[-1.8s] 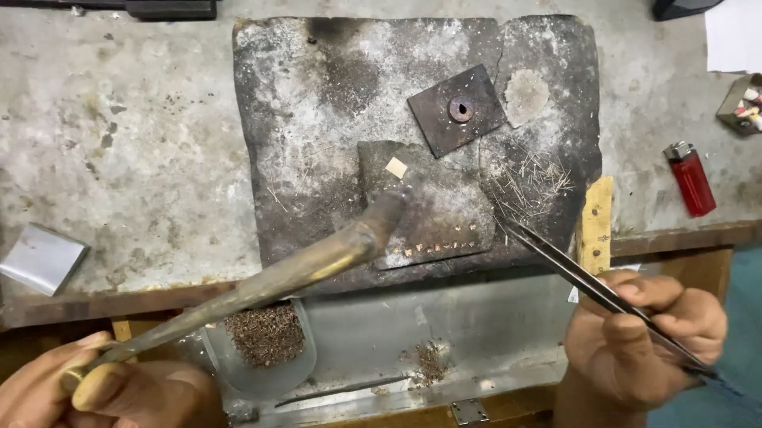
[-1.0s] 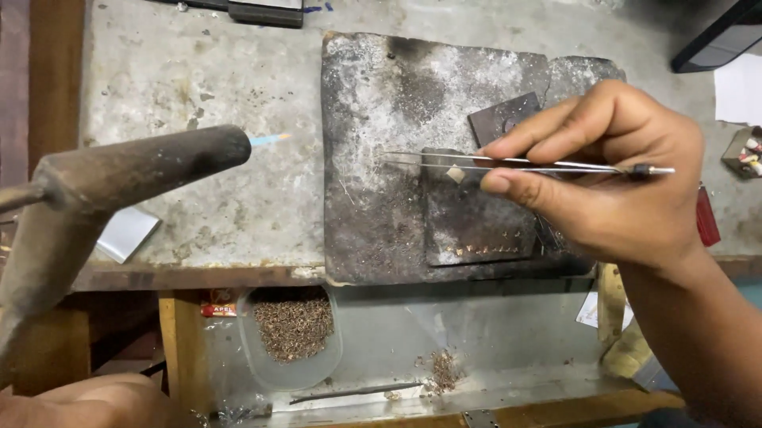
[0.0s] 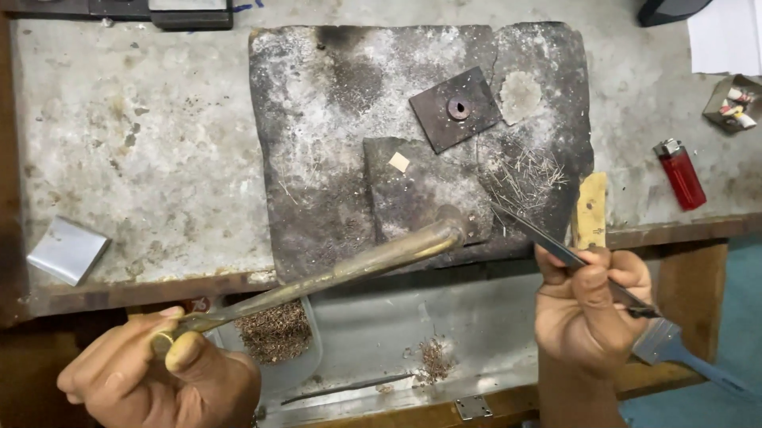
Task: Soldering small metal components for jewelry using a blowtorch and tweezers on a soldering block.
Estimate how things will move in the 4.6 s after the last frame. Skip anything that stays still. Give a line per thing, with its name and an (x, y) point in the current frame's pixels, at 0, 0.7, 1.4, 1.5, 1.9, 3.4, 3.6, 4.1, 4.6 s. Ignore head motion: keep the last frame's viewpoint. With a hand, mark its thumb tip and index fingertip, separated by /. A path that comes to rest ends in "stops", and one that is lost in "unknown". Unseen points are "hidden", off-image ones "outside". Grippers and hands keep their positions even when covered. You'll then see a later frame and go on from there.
brass blowtorch: (327, 281) (338, 267) (350, 286) (351, 286) (352, 287) (354, 293) (356, 291) (332, 289) (305, 287)
metal tweezers: (571, 259) (562, 262) (555, 268) stops
left hand: (177, 334)/(165, 328) (199, 318)/(178, 314) (200, 317)/(184, 307) (204, 320)/(183, 304) (200, 322)/(182, 308) (201, 329)/(175, 312) (202, 325)/(176, 312) (176, 333)/(154, 320) (153, 338)/(136, 319)
right hand: (591, 270)/(613, 274) (582, 282)/(611, 281) (574, 281)/(595, 289) (574, 284)/(593, 290) (573, 284)/(594, 285) (573, 287)/(593, 282) (572, 286)/(592, 279) (574, 287)/(595, 283) (580, 286)/(601, 282)

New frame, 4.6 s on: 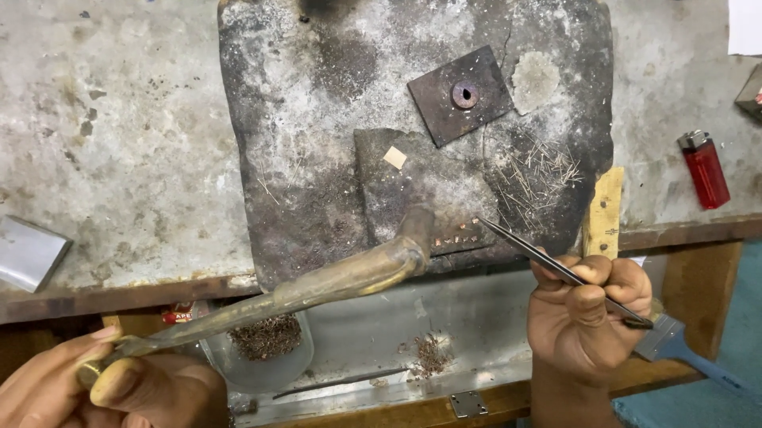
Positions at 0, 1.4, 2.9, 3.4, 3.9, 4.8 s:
brass blowtorch: (286, 298) (84, 279) (350, 291) (349, 307) (350, 313) (344, 309)
metal tweezers: (563, 272) (479, 155) (572, 270) stops
left hand: (101, 374)/(90, 342) outside (178, 346)/(155, 331) (157, 360)/(142, 338) (169, 356)/(148, 334) (169, 348)/(139, 333)
right hand: (588, 291)/(611, 289) (425, 165)/(486, 155) (590, 287)/(617, 294) stops

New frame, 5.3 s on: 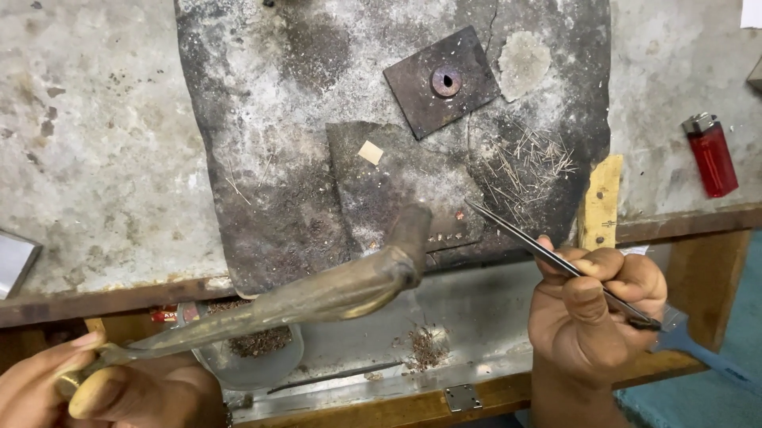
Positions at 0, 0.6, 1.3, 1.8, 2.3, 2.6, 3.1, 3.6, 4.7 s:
brass blowtorch: (292, 304) (188, 269) outside outside outside (113, 306) (204, 293) (199, 292) (326, 295)
metal tweezers: (562, 264) (513, 369) (470, 241) (396, 196) (538, 195) (587, 194) (620, 95) (584, 72) (602, 231)
left hand: (72, 396)/(80, 354) outside/(53, 391) outside outside outside outside outside outside (138, 354)/(141, 339)
right hand: (584, 287)/(612, 291) (499, 376)/(526, 381) (421, 239)/(487, 242) (318, 191)/(378, 198) unknown

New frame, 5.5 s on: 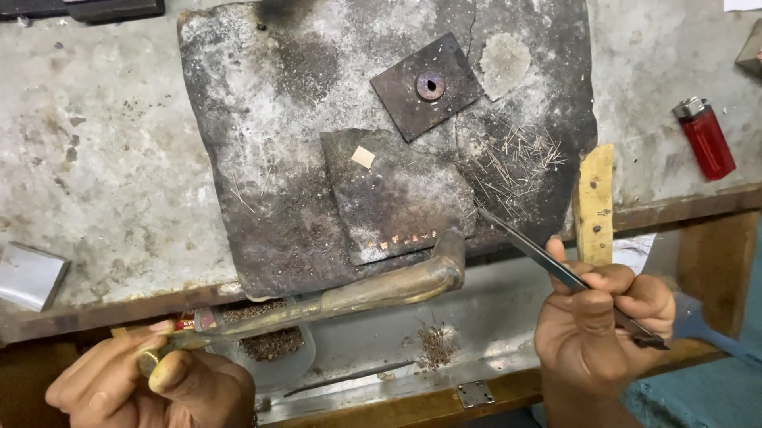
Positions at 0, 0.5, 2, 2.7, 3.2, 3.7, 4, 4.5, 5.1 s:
brass blowtorch: (330, 302) (327, 311) (324, 310) (306, 310) (235, 304) (145, 297) (92, 307) (20, 309) (5, 316)
metal tweezers: (569, 278) (567, 282) (564, 283) (564, 282) (568, 292) (553, 382) (597, 328) (399, 243) (390, 189)
left hand: (157, 355)/(160, 337) (145, 363)/(145, 346) (143, 371)/(125, 350) (114, 376)/(123, 350) unknown
right hand: (597, 297)/(619, 305) (596, 297)/(617, 307) (589, 300)/(612, 305) (591, 301)/(613, 304) (600, 312)/(619, 314) (544, 391)/(557, 379) (609, 357)/(653, 348) (351, 250)/(398, 245) (326, 189)/(396, 196)

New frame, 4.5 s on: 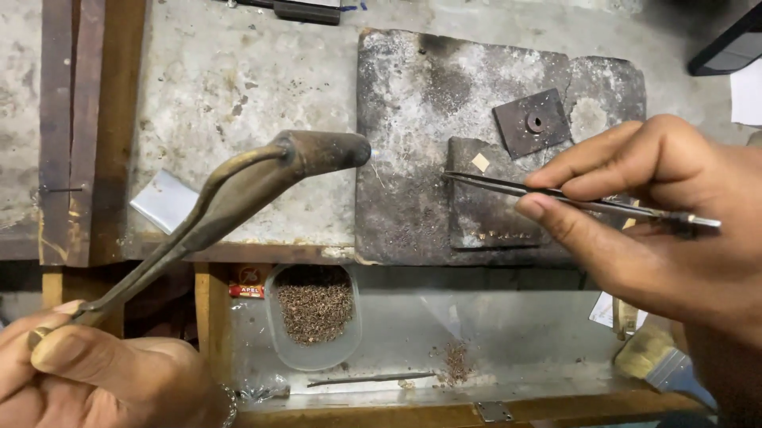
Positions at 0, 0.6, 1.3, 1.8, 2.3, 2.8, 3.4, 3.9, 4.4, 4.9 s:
brass blowtorch: (220, 212) (208, 214) (353, 267) (421, 258) (428, 269) (426, 273) (423, 274) (422, 275) (425, 274) (416, 276)
metal tweezers: (580, 200) (582, 161) (640, 240) (620, 261) (621, 264) stops
left hand: (35, 344)/(58, 323) (29, 353)/(49, 329) (198, 292)/(203, 292) (301, 275)/(276, 275) (297, 274)/(278, 276) (297, 276)/(269, 265) (295, 276)/(267, 262) (304, 277)/(272, 259) (304, 278)/(270, 265) (300, 281)/(264, 263)
right hand: (524, 207)/(582, 199) (515, 159)/(590, 165) (666, 248)/(698, 242) (635, 270)/(664, 267) (637, 273)/(663, 268) stops

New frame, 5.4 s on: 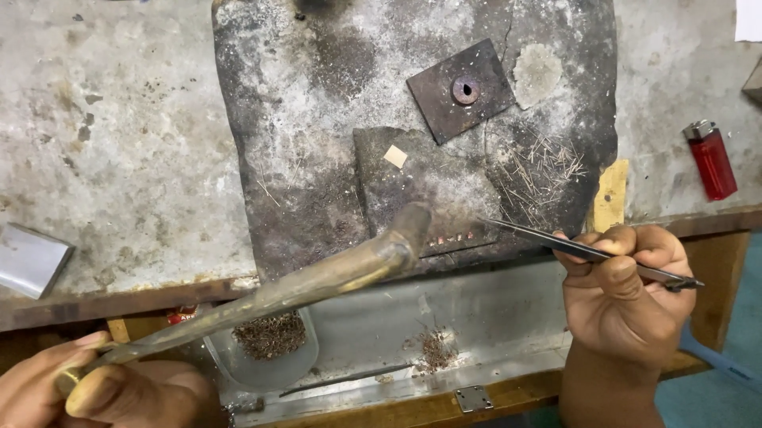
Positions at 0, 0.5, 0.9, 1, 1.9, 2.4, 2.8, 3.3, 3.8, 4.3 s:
brass blowtorch: (280, 294) (232, 286) (144, 276) (115, 275) (119, 287) (302, 298) (334, 291) (327, 293) (336, 299) (333, 308)
metal tweezers: (593, 253) (518, 350) (577, 353) (540, 359) (515, 301) (575, 250) (567, 263) (572, 263) (565, 268) (566, 268)
left hand: (85, 381)/(78, 353) (6, 420)/(22, 379) outside outside outside (105, 364)/(118, 353) (151, 344)/(144, 329) (148, 342)/(136, 330) (157, 343)/(138, 328) (151, 350)/(145, 328)
right hand: (614, 265)/(641, 258) (508, 355)/(533, 358) (580, 372)/(645, 386) (511, 365)/(567, 362) (490, 283)/(527, 302) (595, 264)/(627, 263) (584, 283)/(616, 289) (592, 282)/(623, 284) (585, 286)/(613, 286) (587, 286)/(613, 286)

